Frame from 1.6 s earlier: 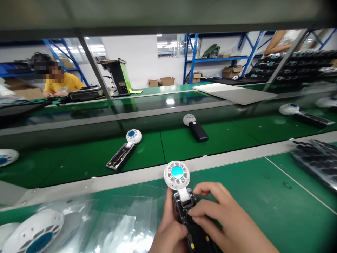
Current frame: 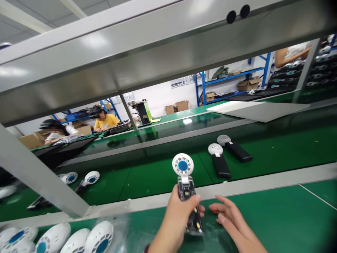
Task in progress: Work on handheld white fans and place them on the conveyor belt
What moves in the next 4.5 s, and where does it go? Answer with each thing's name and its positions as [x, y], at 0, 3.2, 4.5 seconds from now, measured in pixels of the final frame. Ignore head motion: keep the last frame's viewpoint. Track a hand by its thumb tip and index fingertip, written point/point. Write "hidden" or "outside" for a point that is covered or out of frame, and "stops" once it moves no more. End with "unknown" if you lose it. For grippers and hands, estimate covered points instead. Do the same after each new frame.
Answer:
white handheld fan with black handle: [187, 193] [158, 219] [216, 236]
left hand: [198, 192]/[191, 188] [173, 201]/[168, 185] [200, 208]/[213, 220]
right hand: [222, 208]/[216, 199] [202, 208]/[199, 199] outside

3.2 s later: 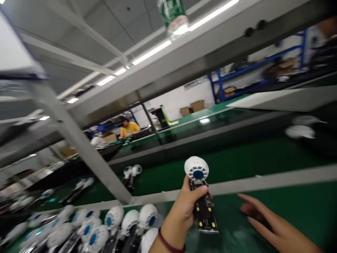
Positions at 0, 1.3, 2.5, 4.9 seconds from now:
white handheld fan with black handle: [201, 194] [253, 217] [284, 230] hidden
white handheld fan with black handle: [134, 176] [134, 176] [134, 176] [197, 164]
left hand: [209, 186]/[200, 176] [234, 197]/[250, 209] [265, 221]/[262, 223] [197, 168]/[199, 168]
right hand: [236, 199]/[232, 191] outside outside unknown

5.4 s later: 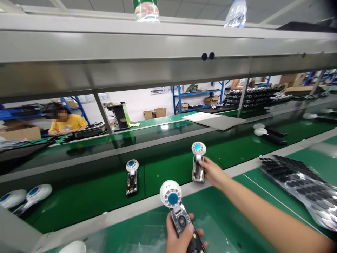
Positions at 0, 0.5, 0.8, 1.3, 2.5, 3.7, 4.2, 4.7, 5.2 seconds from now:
white handheld fan with black handle: [199, 162] [226, 141] stops
white handheld fan with black handle: [180, 218] [190, 224] [194, 231] [195, 238] [194, 233] [193, 228] [190, 214] [187, 202] [178, 161]
white handheld fan with black handle: [132, 177] [132, 177] [132, 177] [132, 177] [132, 177] [132, 177] [132, 177] [196, 155] [206, 162]
left hand: [193, 221]/[176, 213] [206, 234]/[180, 211] [207, 235]/[184, 210] [195, 225]/[192, 217] [184, 220]/[189, 215] [190, 220]/[185, 216] unknown
right hand: [199, 160]/[197, 158] [185, 205]/[180, 183] [201, 208]/[197, 181] outside [202, 227]/[201, 235] [200, 222]/[196, 216] [197, 178]/[196, 175] [194, 164]/[196, 160] [203, 178]/[207, 165]

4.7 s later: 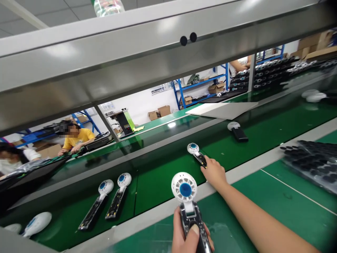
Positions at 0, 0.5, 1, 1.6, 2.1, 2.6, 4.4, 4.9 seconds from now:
white handheld fan with black handle: [191, 214] [225, 150] stops
white handheld fan with black handle: [198, 155] [203, 171] outside outside [217, 245] [216, 233] [204, 157] [204, 157]
white handheld fan with black handle: [118, 195] [118, 195] [118, 195] [118, 195] [118, 195] [118, 195] [196, 192] [204, 249]
left hand: [195, 212]/[183, 201] [188, 164]/[191, 162] [228, 251]/[208, 225] outside/[205, 223] outside/[205, 227] outside/[203, 227] [202, 190]/[200, 189] [192, 229]/[221, 252]
right hand: [201, 163]/[203, 157] [211, 181]/[213, 165] outside outside [231, 252]/outside outside outside unknown

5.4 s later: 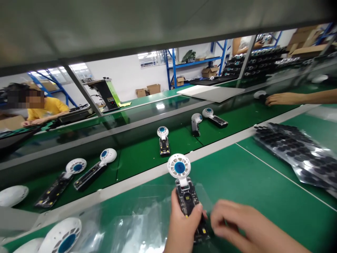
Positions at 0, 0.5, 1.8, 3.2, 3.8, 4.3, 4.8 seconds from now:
white handheld fan with black handle: [187, 197] [190, 194] [191, 198] [190, 130] stops
white handheld fan with black handle: [164, 141] [164, 141] [164, 141] [195, 138] [182, 199] [182, 198] [185, 196]
left hand: [200, 201]/[183, 188] [204, 209]/[186, 187] [191, 194]/[185, 188] [197, 142]/[195, 144] [176, 201]/[175, 197] [195, 215]/[173, 199] [197, 219]/[175, 199]
right hand: [216, 227]/[216, 241] [200, 197]/[196, 207] [206, 196]/[197, 185] [195, 231]/[193, 219] unknown

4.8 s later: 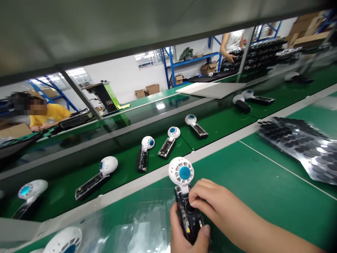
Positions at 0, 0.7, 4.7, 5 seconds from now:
white handheld fan with black handle: [187, 200] [188, 201] [178, 135] [178, 135]
white handheld fan with black handle: [169, 142] [169, 142] [175, 222] [173, 224]
left hand: [201, 224]/[178, 202] [201, 223]/[179, 203] [149, 189]/[182, 207] [155, 194]/[182, 212]
right hand: [194, 198]/[193, 209] [192, 207]/[196, 217] unknown

